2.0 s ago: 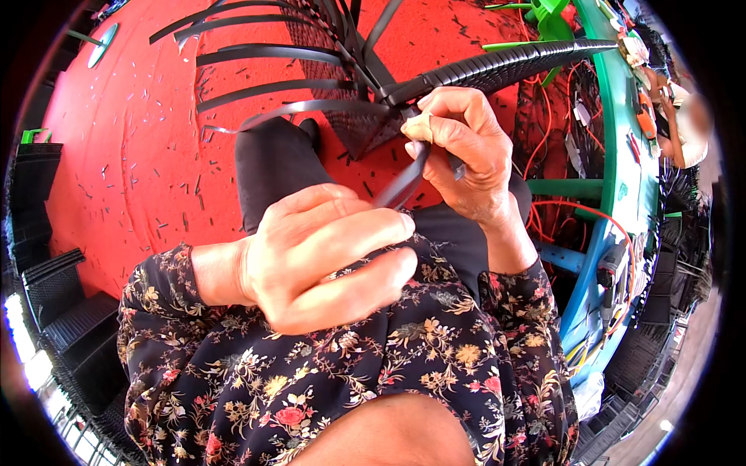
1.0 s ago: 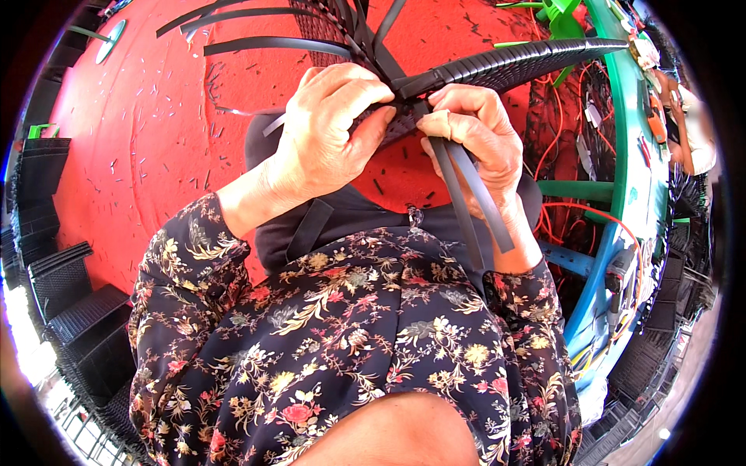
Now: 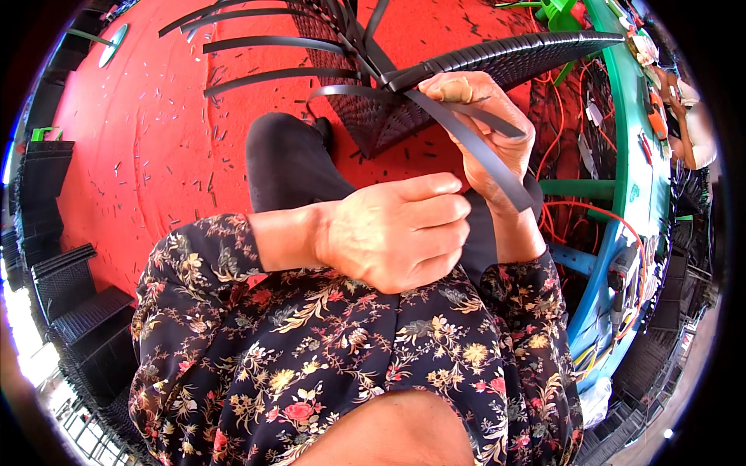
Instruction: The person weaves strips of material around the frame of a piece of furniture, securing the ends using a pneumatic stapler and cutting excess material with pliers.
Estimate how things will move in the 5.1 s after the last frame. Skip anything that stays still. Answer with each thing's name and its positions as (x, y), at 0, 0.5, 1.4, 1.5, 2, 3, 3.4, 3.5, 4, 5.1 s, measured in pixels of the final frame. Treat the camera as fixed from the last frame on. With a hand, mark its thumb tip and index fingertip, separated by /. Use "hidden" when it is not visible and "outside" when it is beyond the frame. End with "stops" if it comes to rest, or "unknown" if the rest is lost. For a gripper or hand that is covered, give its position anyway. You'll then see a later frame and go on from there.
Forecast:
black woven wicker chair: (414, 72) (419, 69) (427, 74) (425, 72) (419, 66) (413, 65) (411, 66) (406, 65) (524, 51) (426, 144)
black plastic wicker strip: (484, 116) (465, 90) (449, 77) (452, 74) (463, 75) (469, 75) (466, 79) (448, 73) (479, 49) (455, 148)
left hand: (433, 253)/(443, 244) (409, 212)/(422, 202) (352, 81)/(364, 93) (352, 80)/(364, 92) (355, 79)/(364, 91) (355, 77)/(369, 88) (392, 119)/(396, 127) (418, 169)/(419, 162) (437, 105)/(450, 86) (391, 161)/(400, 143)
right hand: (431, 110)/(433, 92) (428, 96)/(430, 85) (423, 88)/(422, 78) (425, 89)/(425, 79) (430, 88)/(432, 79) (430, 88)/(431, 71) (426, 89)/(430, 74) (422, 85)/(430, 68) (467, 52)/(453, 42) (445, 150)/(450, 180)

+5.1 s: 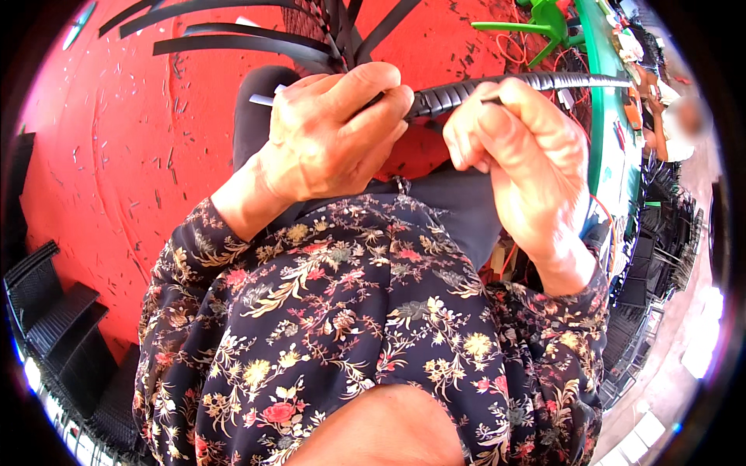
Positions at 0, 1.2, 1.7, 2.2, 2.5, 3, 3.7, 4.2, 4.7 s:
black woven wicker chair: (434, 99) (451, 102) (441, 101) (450, 96) (454, 96) (468, 108) (442, 89) stops
black plastic wicker strip: (490, 101) (485, 88) (460, 41) (442, 87) (436, 76) (432, 79) (394, 50) (388, 43) (372, 42)
left hand: (390, 116)/(406, 95) (427, 117)/(425, 91) (424, 108)/(421, 79) (416, 109)/(417, 81) (415, 107)/(419, 80) (423, 114)/(453, 92) (379, 103)/(406, 75) (391, 108)/(418, 80) (382, 104)/(410, 78)
right hand: (484, 101)/(476, 137) (511, 84)/(487, 101) (479, 13)/(474, 53) outside/(457, 6) outside/(422, 6) (415, 19)/(415, 35) (361, 16)/(360, 35) (384, 28)/(379, 14) (419, 67)/(395, 64)

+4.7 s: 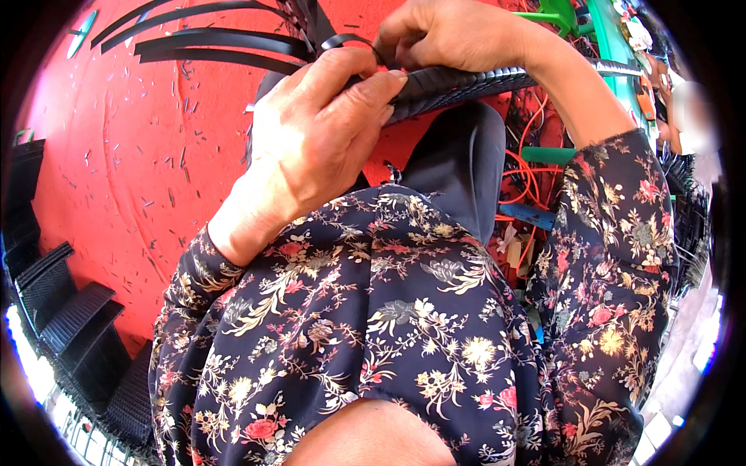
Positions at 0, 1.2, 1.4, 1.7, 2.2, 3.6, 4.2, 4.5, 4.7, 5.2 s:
black woven wicker chair: (431, 89) (422, 89) (417, 92) (415, 93) (420, 100) (360, 110) (371, 114) (378, 113) (385, 117) (386, 119)
black plastic wicker strip: (356, 40) (366, 60) (370, 69) (372, 73) (379, 84) (360, 106) (364, 92) (366, 98) (364, 98) (341, 93)
left hand: (369, 104)/(393, 74) (356, 119)/(380, 76) (357, 124)/(383, 80) (359, 128)/(383, 84) (364, 135)/(388, 93) (351, 120)/(363, 80) (362, 109)/(361, 66) (370, 114)/(368, 66) (367, 111)/(365, 64) (359, 119)/(316, 30)
right hand: (408, 60)/(384, 59) (378, 64)/(348, 72) (384, 74)/(362, 84) (386, 83)/(368, 90) (391, 94)/(367, 101) (375, 113)/(380, 104) (392, 100)/(391, 92) (394, 99)/(391, 90) (387, 96)/(388, 85) (374, 91)/(370, 70)

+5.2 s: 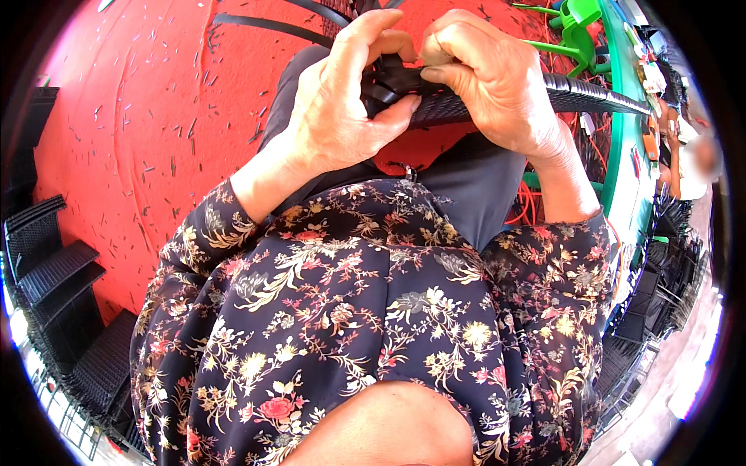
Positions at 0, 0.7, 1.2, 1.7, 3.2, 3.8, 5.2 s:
black woven wicker chair: (437, 105) (452, 98) (461, 94) (458, 98) (459, 99) (452, 87) (457, 66)
black plastic wicker strip: (399, 72) (393, 66) (418, 73) (412, 74) hidden hidden hidden
left hand: (407, 102)/(391, 8) (415, 86)/(397, 18) (426, 91)/(426, 62) (420, 90)/(414, 63) (397, 82)/(399, 61) (365, 64)/(369, 42) (256, 46)/(267, 22)
right hand: (429, 78)/(431, 57) (417, 67)/(417, 63) (427, 67)/(421, 64) (429, 68)/(421, 65) (490, 65)/(503, 45) (477, 76)/(507, 41) (597, 273)/(609, 264)

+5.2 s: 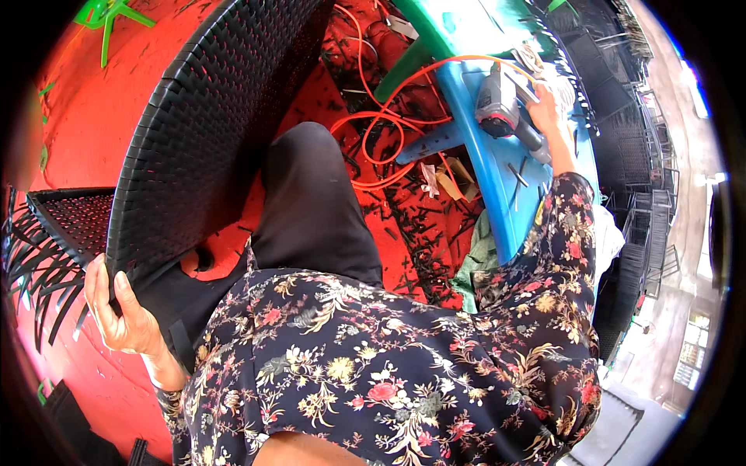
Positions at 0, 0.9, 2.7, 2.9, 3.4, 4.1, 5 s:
black woven wicker chair: (207, 134) (151, 194) (184, 162) (186, 161) (198, 160) (209, 157) (185, 158)
gray pneumatic stapler: (507, 111) (510, 110) (97, 326) (102, 327) (125, 323) (170, 281) (569, 103)
left hand: (111, 273)/(101, 260) (129, 258)/(110, 253) (198, 199)/(177, 190) (201, 199)/(177, 188) (223, 202)/(170, 180) (232, 189)/(173, 164) (180, 206)/(151, 194)
right hand: (533, 102)/(535, 84) (530, 134)/(535, 101) (331, 254)/(325, 171) (329, 262)/(325, 180) (379, 282)/(372, 201) (352, 259)/(341, 184) (570, 102)/(573, 97)

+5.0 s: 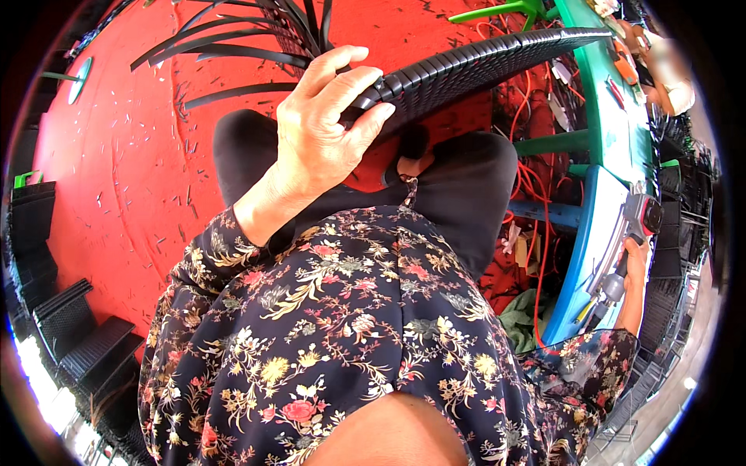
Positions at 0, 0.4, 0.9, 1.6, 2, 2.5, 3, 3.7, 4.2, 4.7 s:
black woven wicker chair: (443, 82) (439, 85) (437, 98) (456, 98) (454, 92) (473, 81) (417, 39) (464, 38) (461, 53) (477, 61)
gray pneumatic stapler: (629, 239) (641, 220) (638, 215) (633, 215) (620, 210) stops
yellow utility knife: (586, 310) (586, 310) (586, 310) (586, 310) (586, 310) (586, 310) (590, 327) (612, 279) (591, 312) (565, 342)
left hand: (382, 107)/(375, 72) (367, 116)/(366, 78) (358, 158)/(362, 142) (352, 97)/(358, 87) (349, 76)/(352, 75) (314, 51)/(316, 52) (309, 42)/(313, 41) (391, 59)/(384, 28) (389, 42)/(389, 17) (328, 14)/(326, 1)
right hand: (627, 238)/(630, 235) (627, 226)/(645, 225) (628, 210)/(647, 220) (633, 221)/(648, 220) (621, 241)/(636, 235) (609, 293)/(621, 293) (593, 319)/(605, 322) (615, 269)/(622, 279) (596, 281)/(601, 289) (593, 307)/(598, 322)

